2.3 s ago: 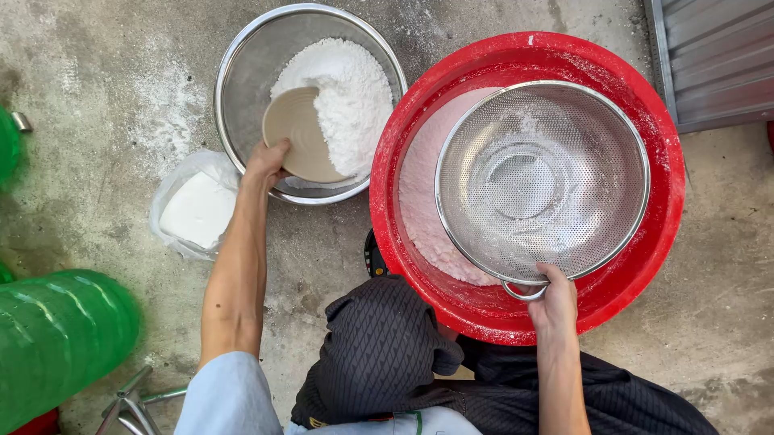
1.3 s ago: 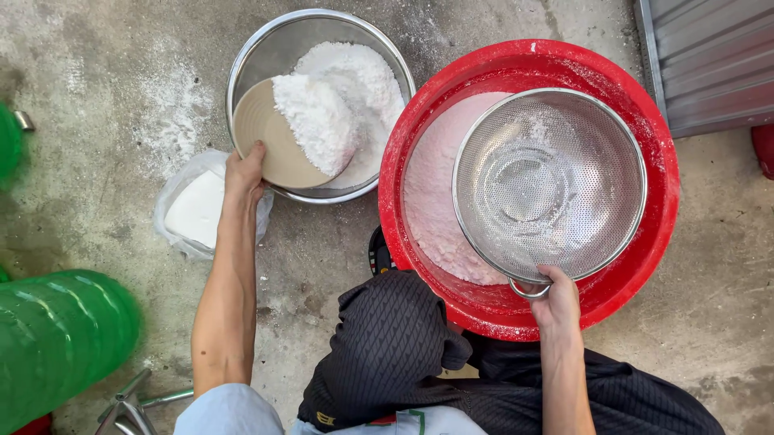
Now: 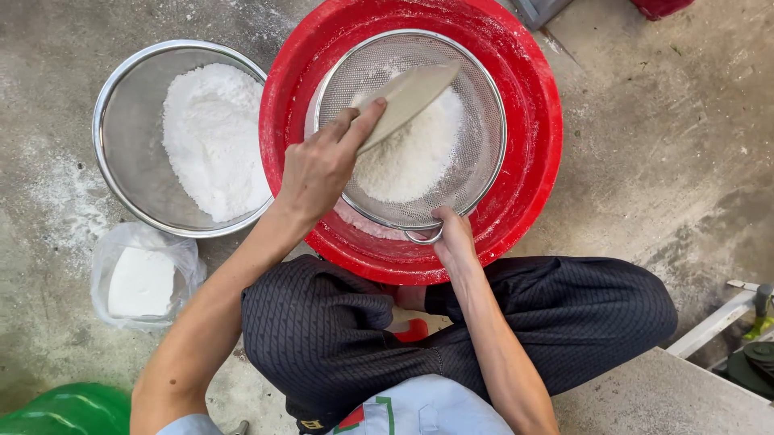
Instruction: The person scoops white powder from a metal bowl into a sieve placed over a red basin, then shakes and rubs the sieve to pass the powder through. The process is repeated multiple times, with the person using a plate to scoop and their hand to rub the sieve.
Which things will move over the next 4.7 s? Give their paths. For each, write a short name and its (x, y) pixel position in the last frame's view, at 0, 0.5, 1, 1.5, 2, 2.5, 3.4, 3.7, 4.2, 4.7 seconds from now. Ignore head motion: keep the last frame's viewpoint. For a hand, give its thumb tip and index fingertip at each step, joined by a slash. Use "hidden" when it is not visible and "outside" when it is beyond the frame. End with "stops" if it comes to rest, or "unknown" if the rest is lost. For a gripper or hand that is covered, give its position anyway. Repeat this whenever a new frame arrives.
round metal sieve with loop handle: (410, 130) (449, 130) (442, 124) (420, 112) (444, 116) (401, 142) (425, 135) (433, 131) (397, 146) (449, 126)
beige ribbed plate: (399, 106) (169, 121) (226, 188) stops
left hand: (353, 131)/(376, 100) (163, 176)/(159, 166) (175, 205)/(113, 216) (324, 73)/(328, 39) (281, 76)/(279, 61) (288, 147)/(260, 108) (287, 156)/(279, 111) (284, 158)/(269, 115) (299, 157)/(265, 107) (286, 155)/(269, 109)
right hand: (436, 211)/(434, 201) (456, 213)/(451, 205) (458, 209)/(454, 199) (461, 196)/(458, 185) (457, 207)/(454, 208) (442, 219)/(442, 206) (438, 222)/(440, 209) (441, 215)/(445, 200) (440, 221)/(445, 207) (448, 215)/(447, 209)

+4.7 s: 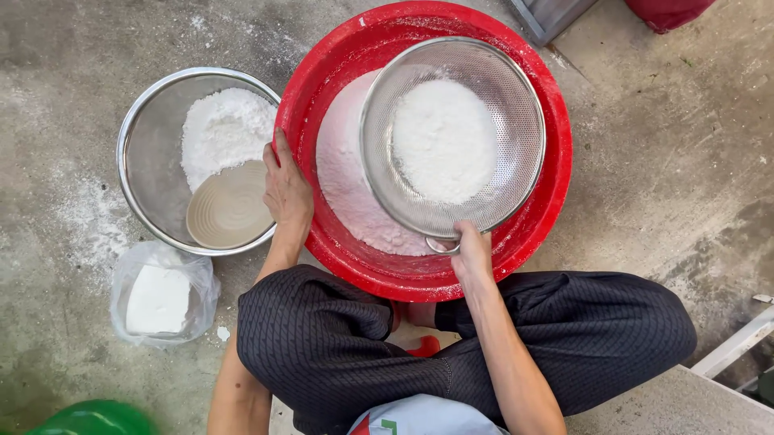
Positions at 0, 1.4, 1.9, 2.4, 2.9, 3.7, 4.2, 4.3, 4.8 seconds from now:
round metal sieve with loop handle: (452, 138) (421, 152) (408, 151) (426, 149) (409, 151) (444, 139) (395, 161) (427, 138) (448, 134)
left hand: (293, 173)/(275, 130) (291, 176)/(276, 132) (297, 169)/(279, 133) (292, 171)/(277, 130) (297, 169)/(278, 135) (296, 173)/(278, 130) (319, 171)/(277, 130) (298, 171)/(282, 132) (296, 172)/(281, 131)

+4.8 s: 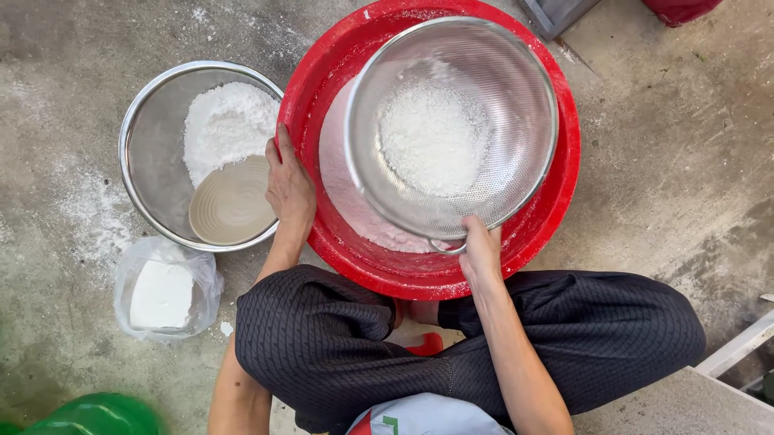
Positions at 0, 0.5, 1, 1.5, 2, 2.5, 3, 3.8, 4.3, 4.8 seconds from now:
round metal sieve with loop handle: (451, 128) (384, 163) (418, 141) (442, 133) (467, 121) (434, 137) (396, 157) (426, 135) (403, 146) (387, 150)
left hand: (295, 168)/(278, 125) (312, 163)/(270, 134) (293, 166)/(276, 127) (296, 167)/(278, 127) (295, 169)/(278, 126) (296, 165)/(277, 126) (322, 170)/(278, 127) (330, 127)/(327, 97) (461, 162)/(453, 119) (458, 147)/(444, 111)
right hand: (463, 220)/(465, 205) (445, 228)/(445, 214) (455, 221)/(459, 206) (465, 220)/(465, 207) (470, 214)/(475, 202) (461, 223)/(465, 208) (454, 227)/(459, 210) (461, 217)/(463, 205) (441, 227)/(439, 209) (434, 229)/(434, 214)

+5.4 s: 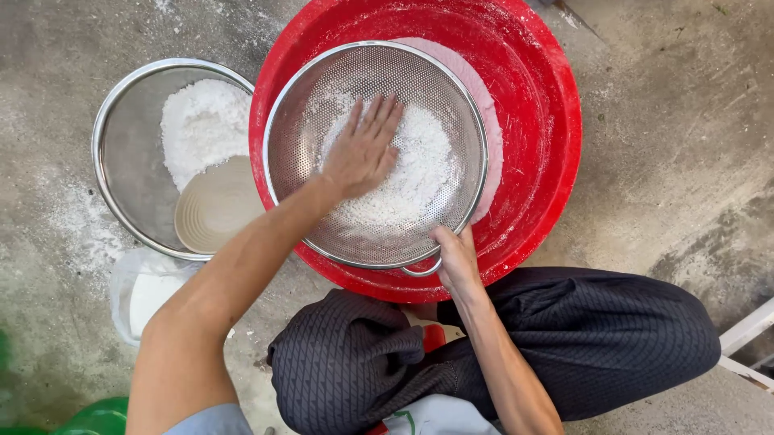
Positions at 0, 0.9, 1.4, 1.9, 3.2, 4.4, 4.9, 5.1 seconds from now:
round metal sieve with loop handle: (375, 155) (378, 155) (373, 160) (383, 152) (387, 149) (402, 148) (405, 143) (402, 149)
left hand: (401, 153)/(406, 110) (462, 146)/(443, 103) (388, 156)/(406, 113) (448, 157)/(456, 116) (475, 168)/(467, 122) (408, 123)/(437, 92) (457, 181)/(474, 142) (433, 143)/(451, 102)
right hand: (432, 235)/(433, 215) (427, 237)/(426, 227) (434, 235)/(433, 215) (438, 232)/(445, 209) (435, 233)/(441, 209) (453, 235)/(464, 207) (451, 230)/(455, 213) (448, 232)/(454, 211)

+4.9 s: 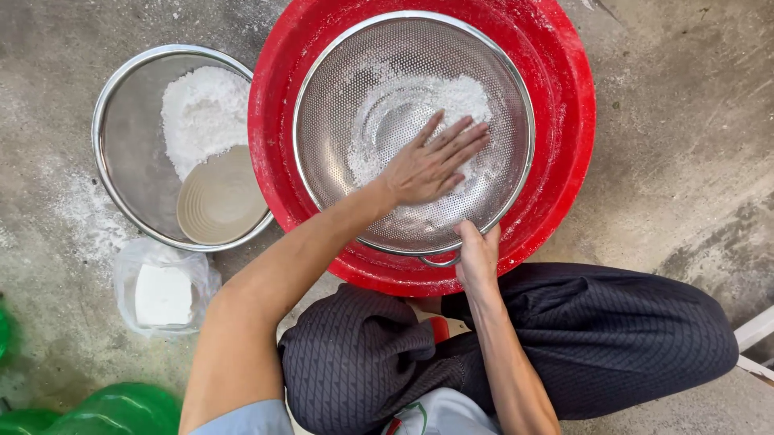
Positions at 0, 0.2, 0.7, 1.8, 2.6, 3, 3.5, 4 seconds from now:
round metal sieve with loop handle: (414, 133) (410, 139) (407, 138) (393, 142) (383, 140) (390, 148) (391, 146) (407, 133)
left hand: (467, 175)/(486, 133) (442, 134)/(462, 91) (428, 164)/(416, 111) (458, 184)/(477, 145) (471, 117)/(451, 69) (409, 151)/(428, 106) (472, 176)/(481, 123) (412, 111)/(402, 64)
right hand: (459, 225)/(465, 207) (457, 227)/(463, 206) (456, 227)/(464, 204) (450, 225)/(459, 201) (440, 232)/(451, 204) (456, 227)/(464, 199) stops

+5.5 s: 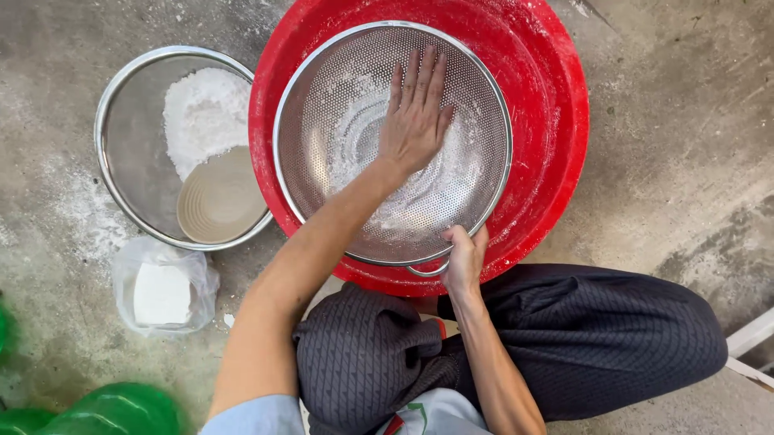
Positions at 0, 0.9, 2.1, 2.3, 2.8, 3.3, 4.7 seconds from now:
round metal sieve with loop handle: (392, 144) (400, 145) (403, 144) (403, 147) (407, 136) (400, 138) (400, 138)
left hand: (456, 104)/(441, 57) (437, 125)/(454, 83) (448, 205)/(456, 150) (467, 181)/(480, 132) (466, 143)/(457, 93) (392, 202)/(429, 172) (393, 206)/(398, 168)
right hand: (453, 233)/(458, 213) (450, 236)/(457, 211) (464, 226)/(469, 204) (461, 228)/(465, 210) (465, 222)/(470, 204) stops

